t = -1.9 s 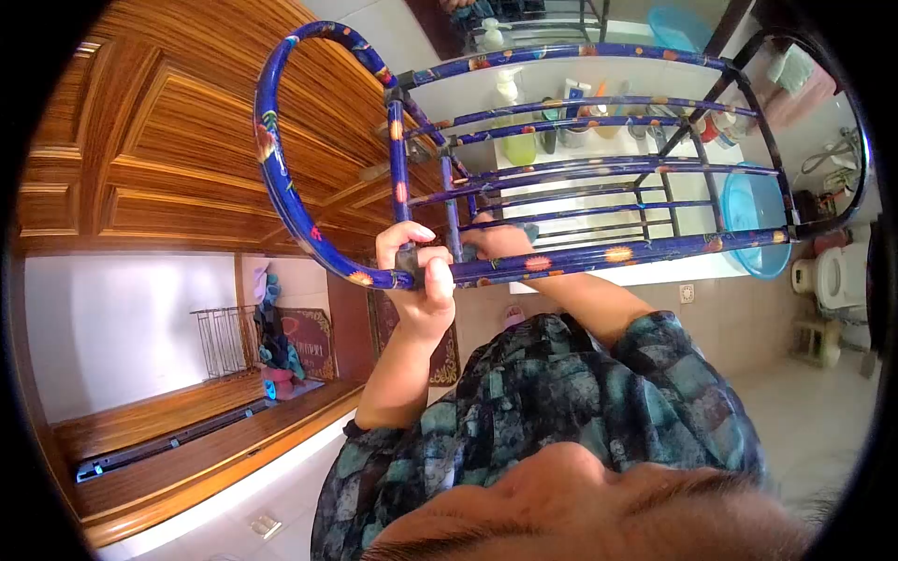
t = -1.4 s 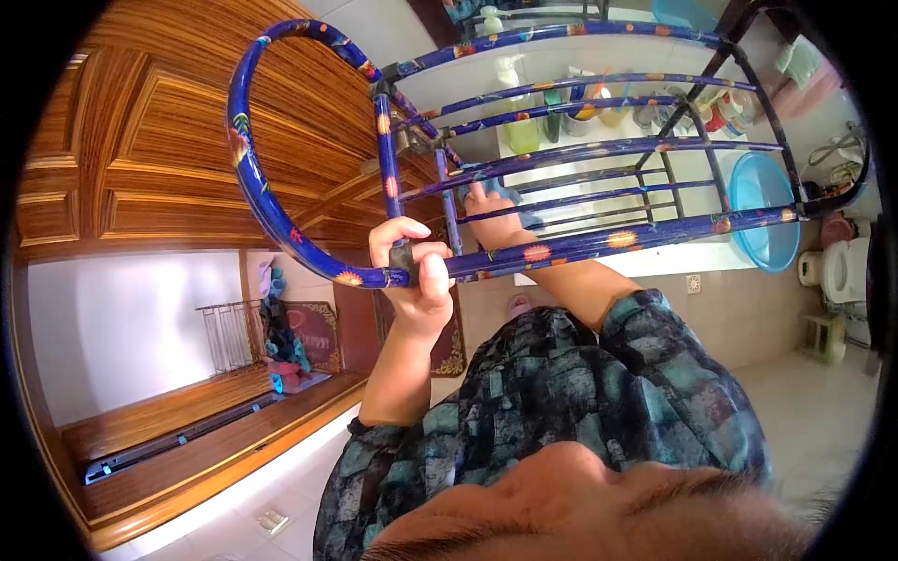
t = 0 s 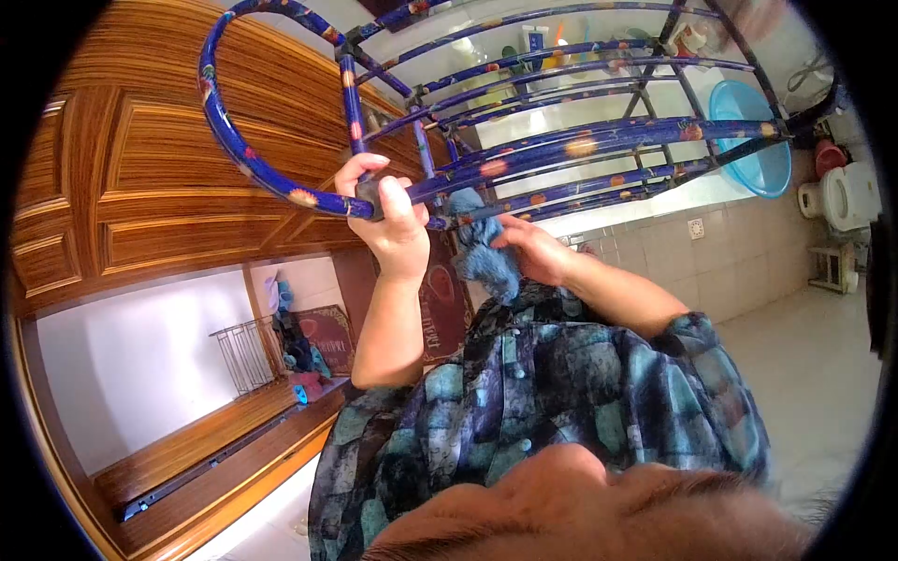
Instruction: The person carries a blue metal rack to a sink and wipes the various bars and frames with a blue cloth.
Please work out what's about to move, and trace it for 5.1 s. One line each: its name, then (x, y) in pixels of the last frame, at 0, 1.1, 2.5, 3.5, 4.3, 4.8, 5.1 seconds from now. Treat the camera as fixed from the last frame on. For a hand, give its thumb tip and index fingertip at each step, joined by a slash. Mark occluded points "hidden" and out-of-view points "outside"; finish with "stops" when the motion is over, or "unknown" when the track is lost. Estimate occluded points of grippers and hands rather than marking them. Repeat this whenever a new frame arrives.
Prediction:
blue patterned metal rack: (547, 105) (551, 93) (544, 79) (590, 103) (588, 95) (592, 88) (599, 88)
blue cloth: (484, 250) (514, 205) (431, 105) (645, 73) (696, 59) (653, 71) (651, 67)
left hand: (387, 176)/(377, 161) (401, 155)/(388, 142) (420, 171)/(401, 156) (415, 154)/(406, 143) (432, 162)/(419, 147) (416, 167)/(407, 150) (417, 165)/(408, 152)
right hand: (495, 243)/(471, 224) (503, 189)/(504, 162) (448, 138)/(424, 126) (673, 82)/(657, 50) (690, 67)/(695, 59) (675, 66)/(670, 40) (666, 67)/(659, 49)

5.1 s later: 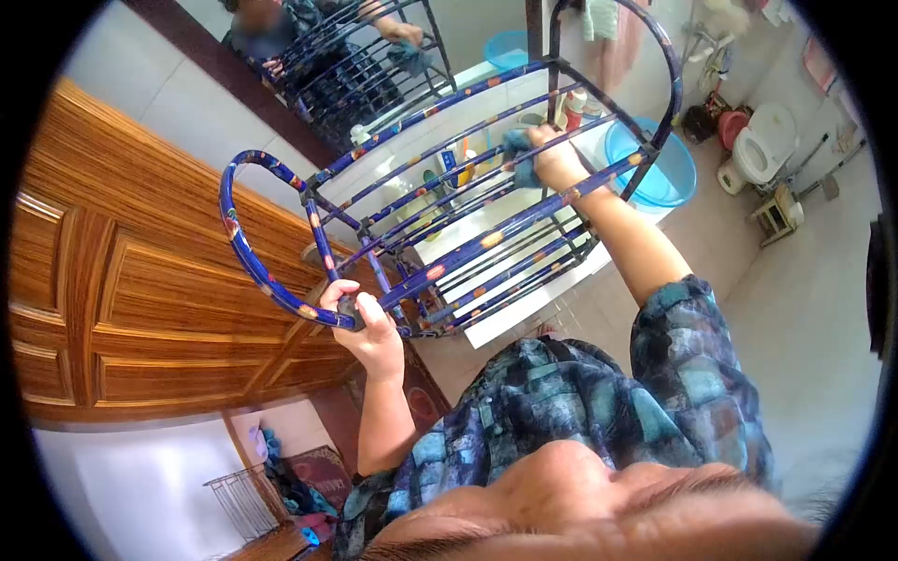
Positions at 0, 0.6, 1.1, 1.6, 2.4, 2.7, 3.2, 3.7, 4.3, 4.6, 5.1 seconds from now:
blue patterned metal rack: (466, 199) (476, 210) (479, 204) (483, 193) (485, 197) (486, 200) (485, 210) (480, 223) (476, 216) (479, 210) (483, 204)
blue cloth: (521, 154) (692, 211) (643, 189) (613, 111) (635, 162) (646, 172) (615, 235) (551, 219) (521, 211) (540, 153) (543, 181)
left hand: (356, 295)/(347, 287) (353, 296)/(346, 284) (352, 290)/(347, 283) (347, 294)/(341, 284) (344, 296)/(340, 285) (346, 290)/(343, 282) (359, 290)/(353, 281) (367, 289)/(363, 280) (397, 295)/(357, 287) stops
right hand: (532, 148)/(522, 136) (710, 203)/(723, 171) (658, 202)/(660, 177) (658, 141)/(644, 138) (658, 155)/(652, 132) (642, 180)/(659, 160) (640, 226)/(637, 214) (552, 225)/(559, 213) (510, 219)/(510, 216) (532, 173)/(526, 163) (550, 171)/(549, 166)

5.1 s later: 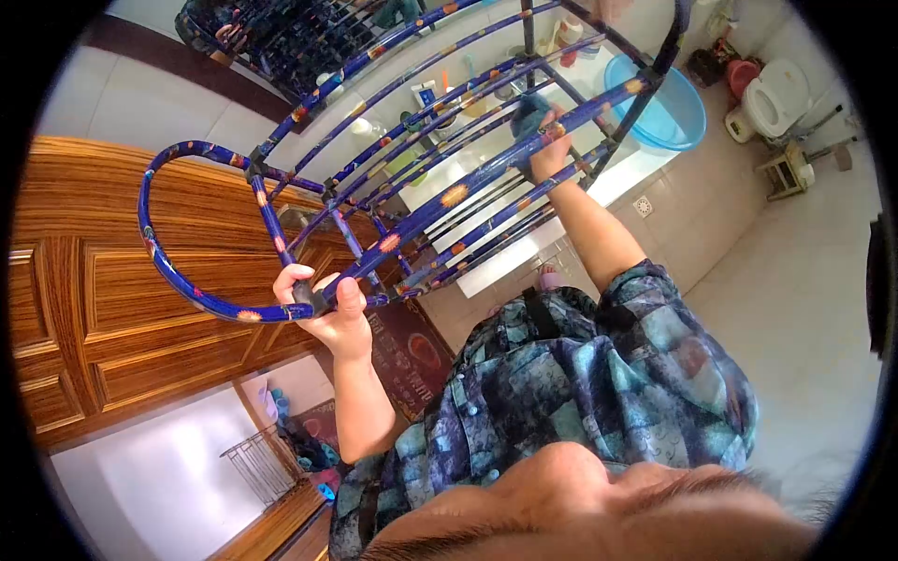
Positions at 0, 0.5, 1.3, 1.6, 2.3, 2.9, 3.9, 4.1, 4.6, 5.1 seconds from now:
blue patterned metal rack: (441, 161) (442, 162) (440, 173) (428, 191) (443, 174) (455, 170) (458, 190) (454, 190) (463, 180) (460, 183)
blue cloth: (530, 123) (525, 120) (542, 215) (526, 206) (560, 205) (493, 250) (529, 161) (483, 188) (448, 240) (429, 247)
left hand: (346, 281)/(303, 272) (342, 279)/(301, 273) (340, 275)/(302, 272) (349, 273)/(310, 268) (364, 291)/(382, 246) (367, 268)/(389, 257) (377, 289)/(392, 287) (379, 290)/(393, 286) (390, 279)/(404, 275) (390, 278)/(400, 273)
right hand: (538, 112)/(538, 107) (529, 142)/(524, 126) (568, 203)/(563, 181) (516, 218)/(516, 207) (563, 194)/(568, 185) (495, 225)/(492, 211) (510, 177)/(508, 164) (481, 194)/(477, 183) (459, 264)/(450, 256) (446, 256)/(438, 247)

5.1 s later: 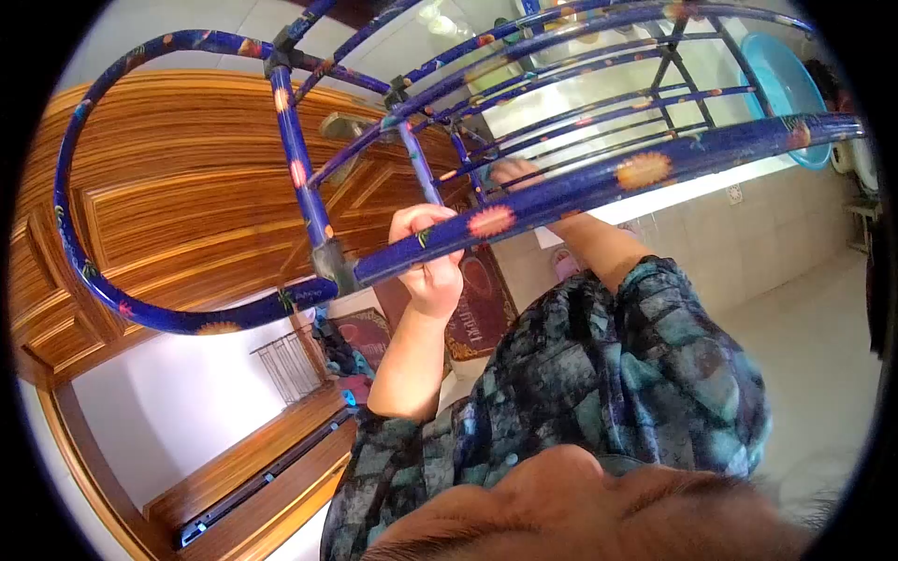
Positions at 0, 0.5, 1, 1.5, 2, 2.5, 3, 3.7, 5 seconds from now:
blue patterned metal rack: (533, 112) (536, 102) (508, 98) (517, 85) (445, 124) (360, 152) (347, 171) (340, 187) (334, 191)
blue cloth: (488, 175) (559, 232) (518, 203) (666, 179) (623, 176) (604, 165) (543, 151) (525, 145) (559, 167)
left hand: (423, 225)/(439, 217) (429, 209)/(446, 205) (415, 184)/(437, 185) (402, 193)/(426, 190) (492, 251)/(468, 203) (404, 255)/(385, 251) (399, 271)/(390, 257) (404, 292)/(387, 298) (399, 300)/(390, 289)
right hand: (507, 189)/(498, 178) (570, 245)/(560, 222) (506, 228)/(491, 211) (686, 182)/(687, 160) (627, 168)/(625, 143) (598, 173)/(592, 154) (547, 157)/(541, 135) (525, 146)/(527, 132) (555, 154)/(557, 140)

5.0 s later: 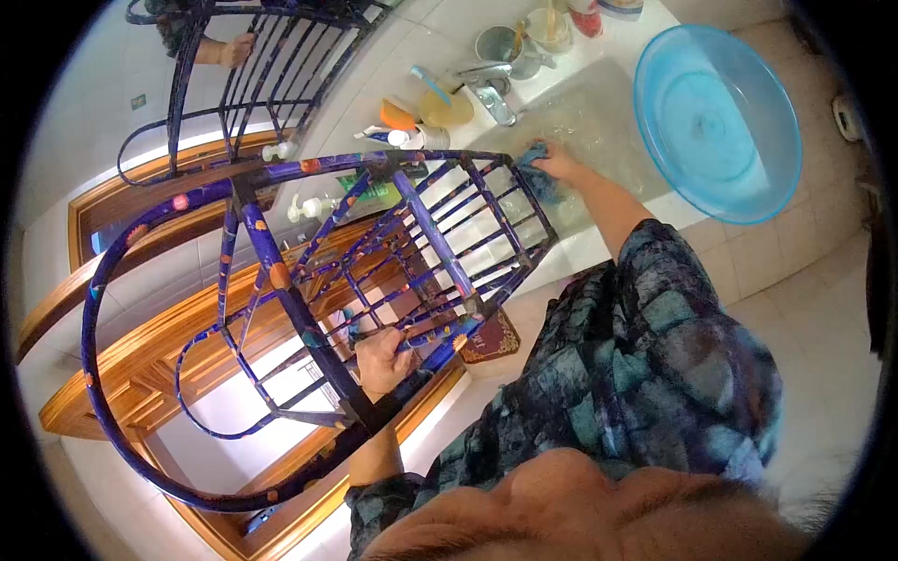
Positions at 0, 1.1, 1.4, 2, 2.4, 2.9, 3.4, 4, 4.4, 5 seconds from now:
blue patterned metal rack: (337, 273) (334, 272) (340, 250) (326, 254) (323, 262) (324, 262) (332, 251) (321, 253) (336, 236) (345, 229)
blue cloth: (536, 174) (487, 182) (496, 156) (552, 154) (522, 174) (536, 199) (536, 199) (566, 200) (559, 194) (591, 167)
left hand: (409, 346)/(400, 339) (413, 335)/(398, 347) (414, 330)/(407, 325) (414, 326)/(409, 315) (424, 329)/(414, 316) (425, 330)/(414, 328) (433, 326)/(422, 323) (433, 311)/(421, 320) (453, 299)/(445, 301) (460, 287)/(447, 304)
right hand: (529, 163)/(530, 146) (487, 200)/(476, 194) (461, 181)/(457, 171) (535, 150)/(529, 133) (518, 187)/(516, 172) (536, 219)/(529, 211) (532, 200)/(531, 188) (562, 204)/(564, 190) (550, 195)/(568, 188) (580, 158)/(582, 146)

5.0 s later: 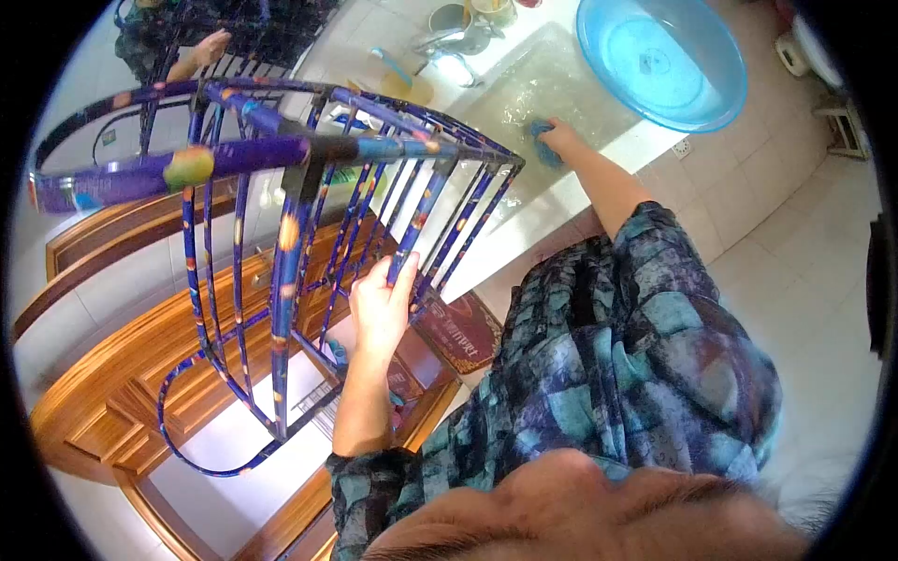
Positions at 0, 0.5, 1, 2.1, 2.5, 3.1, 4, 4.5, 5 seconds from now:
blue patterned metal rack: (295, 210) (294, 232) (292, 229) (333, 236) (340, 230) (348, 224) (358, 215) (364, 200) (332, 228)
blue cloth: (544, 142) (491, 160) (544, 151) (496, 152) (473, 160) (435, 175) (522, 152) (570, 143) (547, 88)
left hand: (414, 255)/(406, 279) (412, 285)/(396, 302) (401, 276)/(389, 295) (394, 273)/(382, 275) (420, 257)/(411, 255) (435, 254)/(419, 256) (447, 251)/(430, 249) (458, 245)/(437, 244) (379, 308)/(367, 284)
right hand: (532, 134)/(533, 124) (501, 169)/(481, 162) (538, 141)/(541, 132) (498, 160)/(499, 140) (441, 239)/(426, 233) (441, 182)/(428, 175) (474, 246)/(455, 246) (588, 141)/(562, 131) (557, 90)/(531, 71)

